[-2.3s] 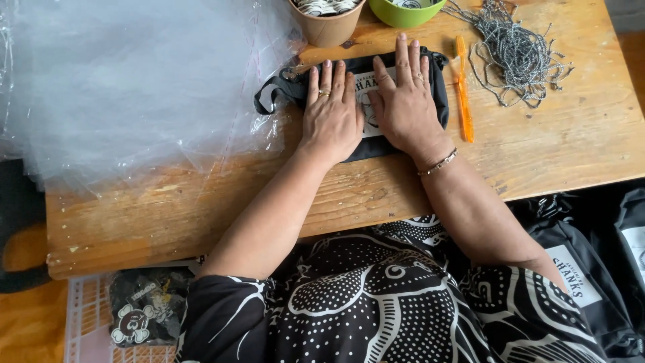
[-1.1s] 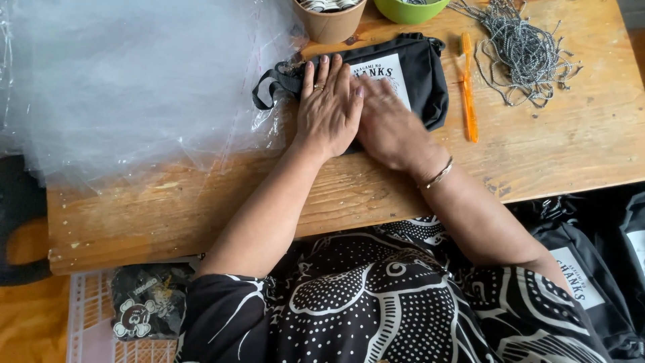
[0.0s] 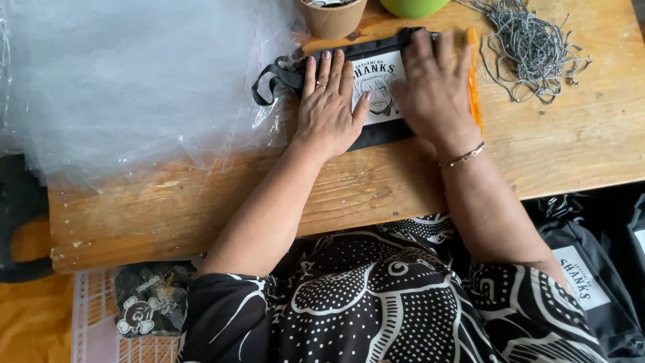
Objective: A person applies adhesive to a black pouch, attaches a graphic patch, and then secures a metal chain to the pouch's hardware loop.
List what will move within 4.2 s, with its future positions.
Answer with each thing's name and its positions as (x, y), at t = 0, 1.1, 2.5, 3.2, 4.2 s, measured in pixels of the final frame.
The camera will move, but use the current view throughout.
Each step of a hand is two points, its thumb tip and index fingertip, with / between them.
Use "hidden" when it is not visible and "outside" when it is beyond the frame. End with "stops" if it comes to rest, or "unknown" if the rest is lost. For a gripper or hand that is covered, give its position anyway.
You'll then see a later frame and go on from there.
black zip pouch with white graphic patch: (375, 91) (375, 87) (376, 93) (375, 95) (388, 75)
left hand: (372, 93)/(349, 59) (372, 103)/(350, 61) (377, 105)/(354, 59) (379, 105)/(354, 60) (350, 55)/(334, 34)
right hand: (391, 79)/(406, 47) (375, 81)/(405, 42) (371, 88)/(389, 42) (391, 76)/(396, 33) (465, 38)/(445, 38)

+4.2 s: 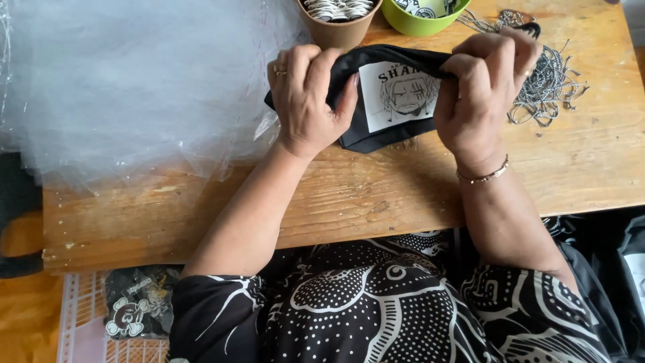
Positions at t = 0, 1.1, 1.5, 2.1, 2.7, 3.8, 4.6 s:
left hand: (354, 76)/(339, 54) (377, 139)/(345, 125) (373, 144)/(356, 123) (345, 69)/(358, 75) (361, 105)/(352, 85) (352, 96)/(357, 68) (375, 107)/(357, 103)
right hand: (468, 68)/(448, 66) (405, 111)/(413, 100) (437, 80)/(432, 79) (378, 118)/(393, 73) (373, 159)/(374, 95) (411, 72)/(425, 97) (397, 84)/(406, 101)

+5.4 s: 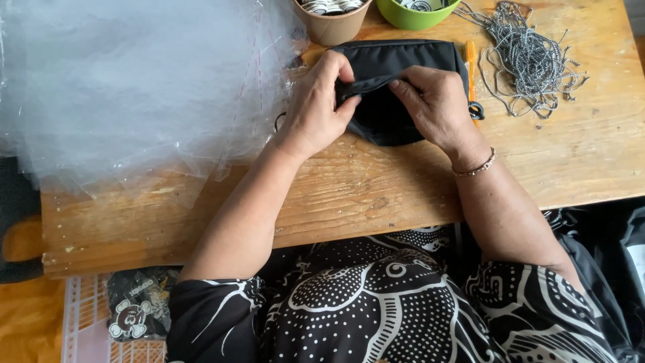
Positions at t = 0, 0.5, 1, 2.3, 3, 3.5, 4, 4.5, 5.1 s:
black zip pouch with white graphic patch: (395, 91) (390, 93) (389, 93) (387, 96) (383, 100) (385, 101) (383, 100) (380, 101) (378, 95)
left hand: (355, 97)/(347, 80) (336, 122)/(340, 101) (331, 123)/(339, 103) (329, 126)/(337, 117) (382, 109)/(354, 81) (378, 127)/(358, 75) (382, 130)/(362, 80) (393, 134)/(354, 80) (402, 141)/(371, 89)
right hand: (393, 82)/(399, 94) (379, 135)/(383, 106) (386, 133)/(395, 110) (392, 139)/(390, 120) (381, 140)/(390, 132) (366, 110)/(371, 58) (387, 94)/(423, 51) (408, 87)/(413, 95) (447, 133)/(461, 102)

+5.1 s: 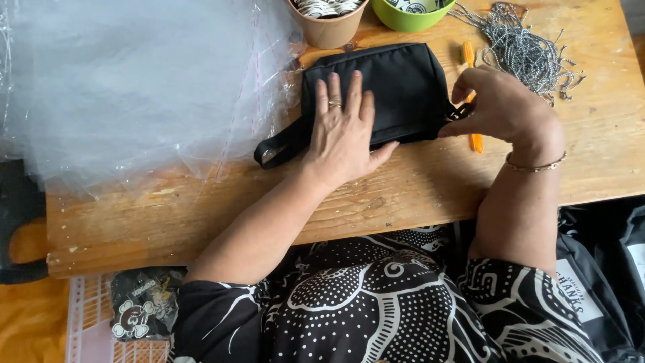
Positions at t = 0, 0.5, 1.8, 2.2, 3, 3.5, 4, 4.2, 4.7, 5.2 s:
black zip pouch with white graphic patch: (375, 98) (370, 96) (362, 90) (361, 90) (356, 90) (361, 94) stops
left hand: (398, 143)/(368, 92) (405, 131)/(395, 125) (380, 93)/(377, 103) (394, 106)/(390, 105) (365, 119)/(365, 104) (379, 124)/(388, 102) (381, 133)/(375, 115) (380, 133)/(376, 111) (382, 135)/(375, 120) (383, 138)/(376, 123)
right hand: (443, 135)/(457, 104) (440, 138)/(447, 108) (391, 104)/(397, 112) (393, 126)/(400, 123) (386, 128)/(397, 119) (407, 117)/(409, 90) (401, 102)/(400, 100) (406, 115)/(403, 100) (405, 131)/(403, 104) (407, 131)/(407, 105)

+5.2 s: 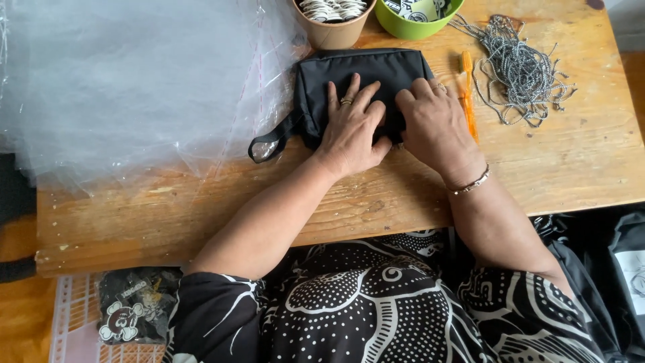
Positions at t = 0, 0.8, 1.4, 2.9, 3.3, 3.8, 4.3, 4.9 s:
black zip pouch with white graphic patch: (367, 99) (367, 98) (369, 105) (370, 104) (370, 105) (372, 108) stops
orange toothbrush: (469, 100) (469, 100) (469, 100) (469, 100) (469, 100) (469, 100) (469, 106) (423, 73)
left hand: (384, 141)/(378, 126) (385, 144)/(375, 125) (382, 128)/(360, 109) (387, 130)/(350, 79) (387, 131)/(353, 81) (393, 139)/(347, 86) stops
right hand: (407, 134)/(408, 109) (400, 142)/(407, 113) (409, 131)/(406, 125) (382, 96)/(405, 62) (376, 94)/(392, 57) (389, 84)/(399, 85) (473, 99)/(481, 107) (421, 80)/(416, 68)

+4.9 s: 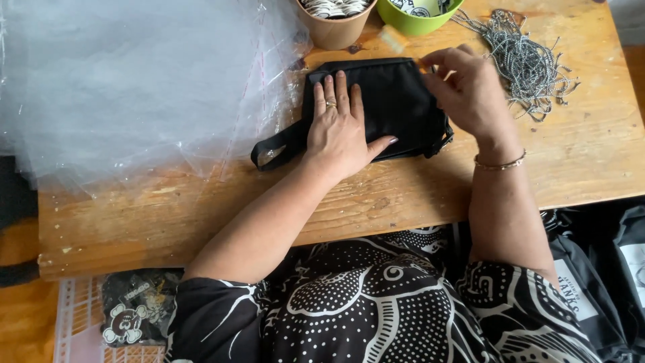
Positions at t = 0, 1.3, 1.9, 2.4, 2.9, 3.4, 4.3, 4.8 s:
orange toothbrush: (428, 69) (374, 89) (395, 86) (384, 95) (399, 85) (446, 63) (464, 71) (399, 97)
left hand: (396, 137)/(355, 84) (401, 139)/(373, 91) (401, 141)/(370, 92) (401, 141)/(369, 91) (402, 140)/(370, 92) (403, 140)/(370, 93) (403, 140)/(370, 92) (400, 144)/(359, 66)
right hand: (425, 76)/(420, 64) (379, 92)/(366, 86) (397, 86)/(399, 90) (383, 93)/(383, 88) (403, 84)/(400, 87) (454, 67)/(447, 60) (467, 72)/(464, 68) (402, 99)/(400, 97)

